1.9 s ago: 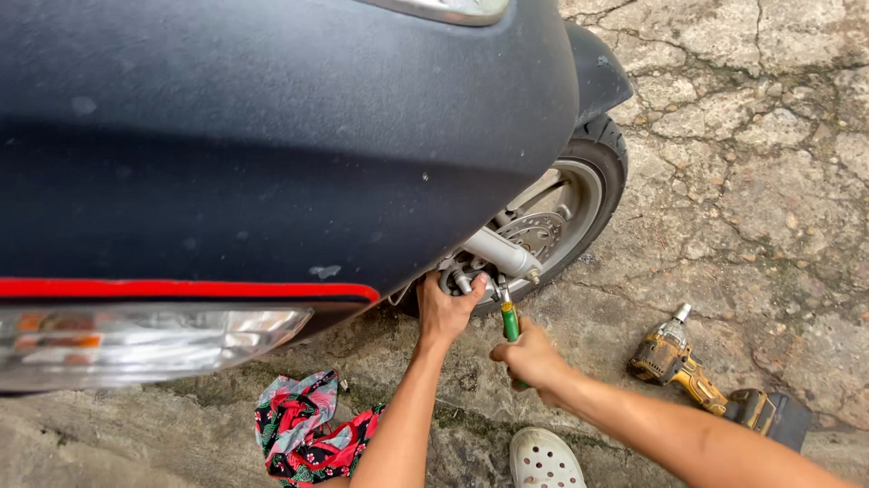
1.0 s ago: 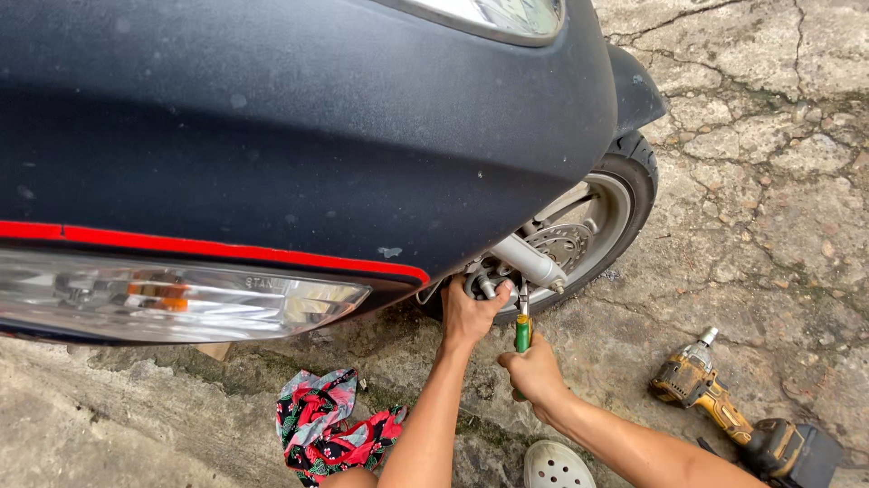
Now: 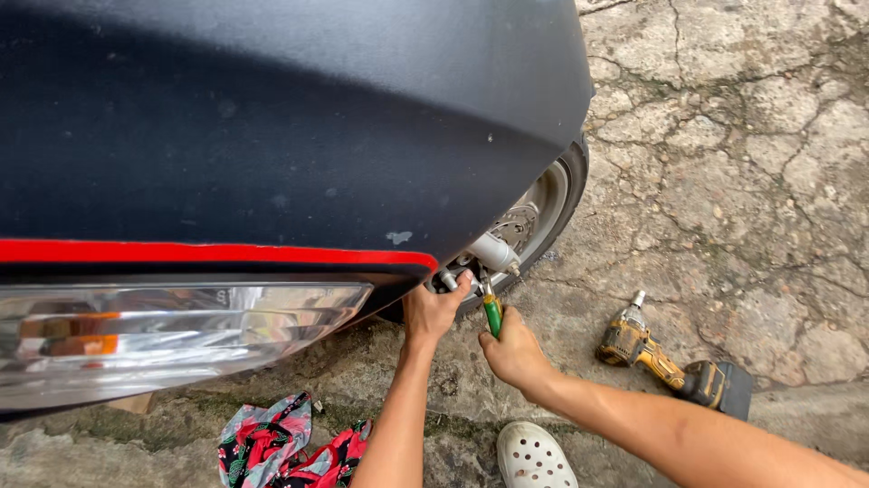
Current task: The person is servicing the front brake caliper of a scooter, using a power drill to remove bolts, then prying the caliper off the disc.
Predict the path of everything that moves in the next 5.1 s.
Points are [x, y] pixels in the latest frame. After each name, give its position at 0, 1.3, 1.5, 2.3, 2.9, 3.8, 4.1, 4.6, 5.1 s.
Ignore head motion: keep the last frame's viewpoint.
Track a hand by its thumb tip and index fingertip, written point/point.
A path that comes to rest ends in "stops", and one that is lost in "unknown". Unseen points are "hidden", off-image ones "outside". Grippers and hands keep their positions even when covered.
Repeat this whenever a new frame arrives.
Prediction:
green and yellow pliers: [492, 310] [503, 307] [512, 303] [509, 310] [506, 311] [502, 314] [515, 303] [481, 328] [489, 338]
silver brake caliper: [456, 279] [454, 281] [450, 285] [450, 286] [446, 294] [452, 285] [450, 289] [445, 305] [440, 287]
left hand: [465, 280]/[436, 270] [471, 282]/[450, 274] [466, 282]/[445, 279] [468, 289]/[449, 283] [466, 290]/[446, 288] [470, 275]/[442, 284] [463, 278]/[431, 269] [438, 296]/[423, 274] [458, 283]/[426, 280]
right hand: [481, 341]/[499, 321] [506, 354]/[504, 321] [523, 347]/[512, 313] [518, 352]/[507, 320] [511, 357]/[510, 333] [510, 359]/[509, 341] [536, 351]/[521, 331] [473, 367]/[482, 346] [477, 385]/[490, 356]

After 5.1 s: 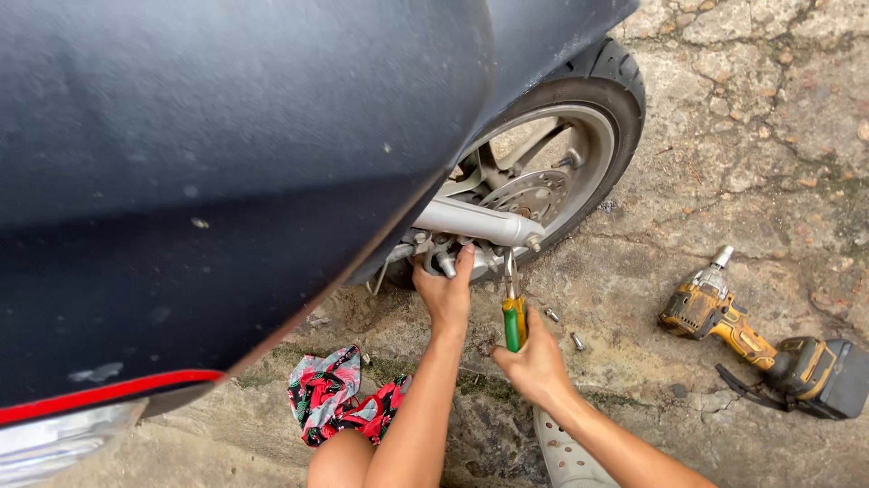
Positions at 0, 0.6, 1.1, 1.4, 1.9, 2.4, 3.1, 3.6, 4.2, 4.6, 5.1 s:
green and yellow pliers: [513, 310] [516, 313] [523, 285] [534, 281] [531, 274] [534, 282] [512, 264] [517, 259] [515, 276] [601, 362] [644, 342]
silver brake caliper: [456, 258] [456, 262] [465, 254] [465, 259] [464, 255] [470, 254] [476, 245] [476, 249] [479, 246] [467, 260] [460, 261]
left hand: [472, 254]/[444, 249] [475, 253]/[454, 274] [474, 252]/[462, 258] [478, 252]/[463, 271] [478, 255]/[463, 253] [480, 252]/[461, 239] [488, 248]/[464, 236] [487, 251]/[464, 238] [489, 246]/[464, 234] [490, 259]/[464, 240] [415, 260]/[431, 246]
right hand: [497, 361]/[515, 330] [507, 345]/[523, 306] [513, 318]/[517, 314] [538, 325]/[539, 311] [536, 325]/[539, 302] [540, 318]/[549, 291] [554, 283]/[552, 289] [560, 273]/[562, 281] [553, 307]/[554, 305] [597, 391]/[612, 389] [513, 309]/[525, 292]

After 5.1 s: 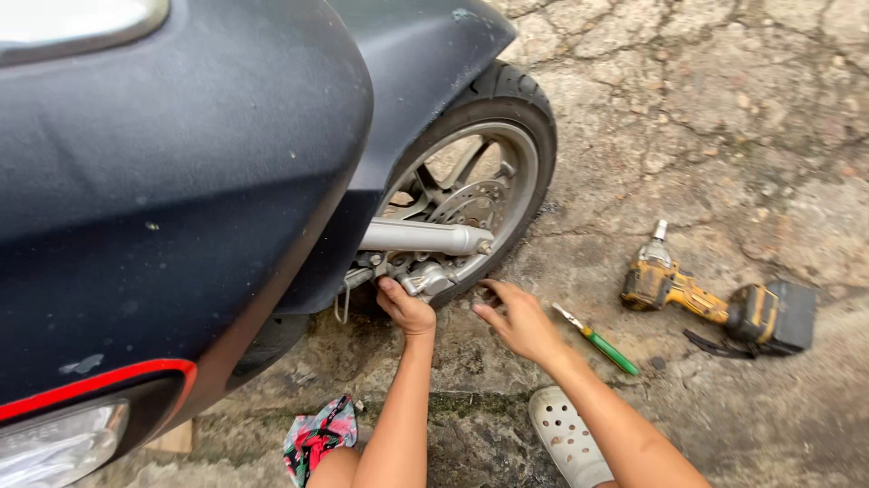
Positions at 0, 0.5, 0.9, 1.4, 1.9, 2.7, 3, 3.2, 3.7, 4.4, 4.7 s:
scooter front wheel with fender: [466, 203] [466, 203] [451, 195] [459, 192] [463, 198] [488, 246] [474, 241] [462, 257] [486, 257] [477, 197] [461, 193]
left hand: [379, 286]/[392, 270] [375, 274]/[407, 284] [403, 294]/[407, 291] [397, 297]/[392, 293] [391, 303]/[385, 299] [370, 284]/[370, 274] [372, 289]/[370, 279] [377, 293]/[374, 282] [376, 289]/[370, 277] [392, 297]/[375, 282] [434, 284]/[394, 271]
right hand: [477, 310]/[487, 294] [459, 271]/[462, 294] [457, 157]/[494, 59] [458, 144]/[485, 53] [524, 158]/[559, 111] [553, 277]/[574, 185] [549, 266]/[561, 193] [551, 276]/[568, 212] [564, 292]/[585, 224] [542, 220]/[579, 149] [542, 174]/[568, 144]

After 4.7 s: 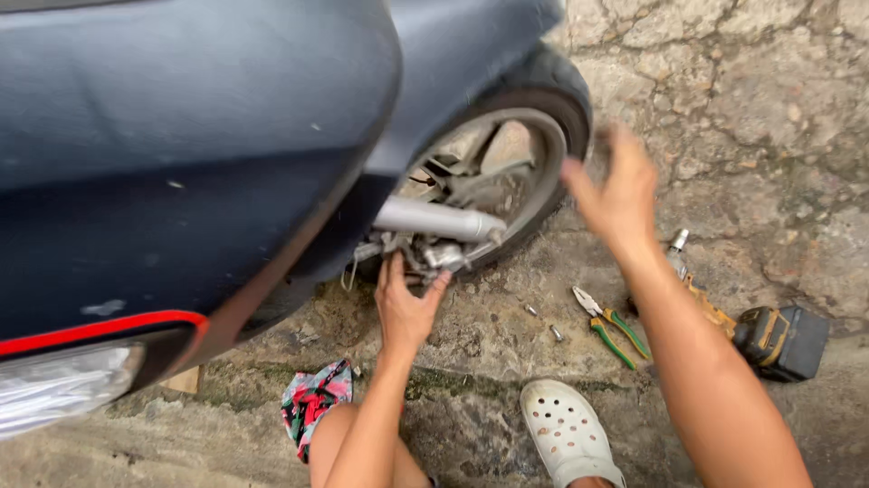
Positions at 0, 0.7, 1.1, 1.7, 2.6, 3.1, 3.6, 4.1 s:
green and yellow pliers: [606, 324] [604, 331] [519, 328] [446, 299] [448, 281] [437, 287] [425, 294] [413, 302]
left hand: [444, 280]/[406, 260] [464, 269]/[428, 257] [459, 264]/[440, 249] [445, 261]/[430, 238] [443, 254]/[427, 240] unknown
right hand: [570, 183]/[601, 156] [616, 366]/[633, 353] [535, 366]/[525, 358] [458, 334]/[456, 316] [527, 299]/[518, 284] unknown

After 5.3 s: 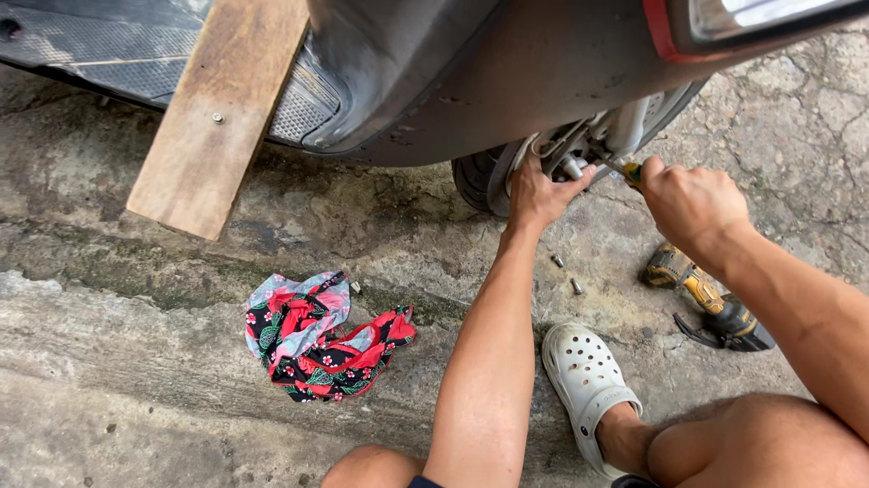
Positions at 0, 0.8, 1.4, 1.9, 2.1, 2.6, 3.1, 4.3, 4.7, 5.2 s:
green and yellow pliers: [631, 174] [615, 205] [609, 219] [614, 206] [606, 193] [631, 187] [613, 194] [631, 188] [617, 196] [613, 194]
silver brake caliper: [574, 163] [570, 155] [561, 159] [556, 164] [559, 159] [553, 166] [545, 169] [545, 170] [576, 159] [579, 158]
left hand: [601, 170]/[558, 143] [593, 167]/[566, 154] [570, 159]/[541, 170] [572, 162]/[549, 162] [573, 162]/[547, 161] [567, 168]/[543, 171] [561, 173]/[538, 175] [564, 172]/[539, 155] [577, 161]/[539, 154] [573, 133]/[565, 135]
right hand: [669, 189]/[670, 200] [606, 260]/[631, 236] [608, 253]/[601, 237] [612, 229]/[609, 218] [605, 208]/[604, 199] [650, 241]/[628, 198] [628, 245]/[614, 222] [637, 231]/[632, 215] [611, 229]/[609, 224] [621, 247]/[612, 220]

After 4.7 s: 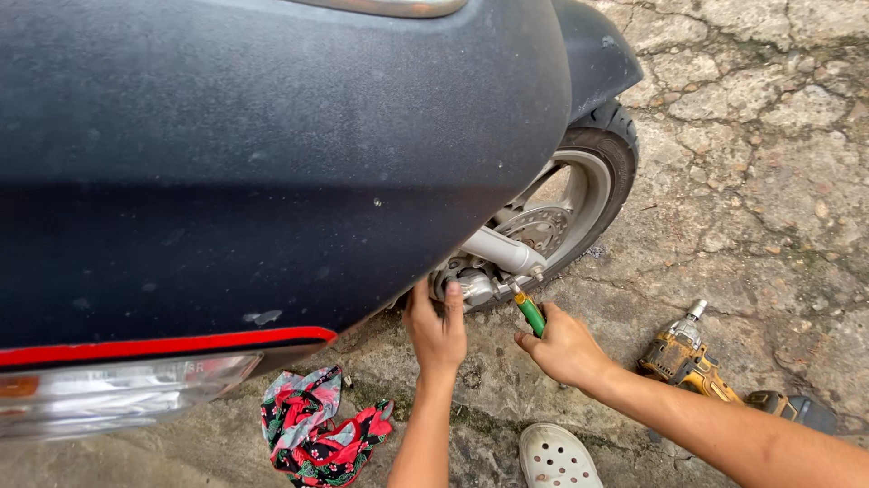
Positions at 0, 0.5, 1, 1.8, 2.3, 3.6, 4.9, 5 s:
green and yellow pliers: [528, 310] [531, 305] [534, 300] [514, 295] [509, 298] [517, 288] stops
left hand: [454, 294]/[443, 278] [458, 263]/[461, 260] [455, 273]/[446, 263] [475, 264]/[463, 265] [477, 275]/[465, 268] [473, 267]/[461, 267] [467, 266]/[455, 274] [465, 265]/[451, 276]
right hand: [513, 349]/[529, 336] [534, 365]/[537, 331] [560, 348]/[550, 326] [516, 330]/[539, 324] [509, 333]/[536, 336] [548, 321]/[548, 325] [553, 314]/[556, 316] [556, 311]/[558, 311]

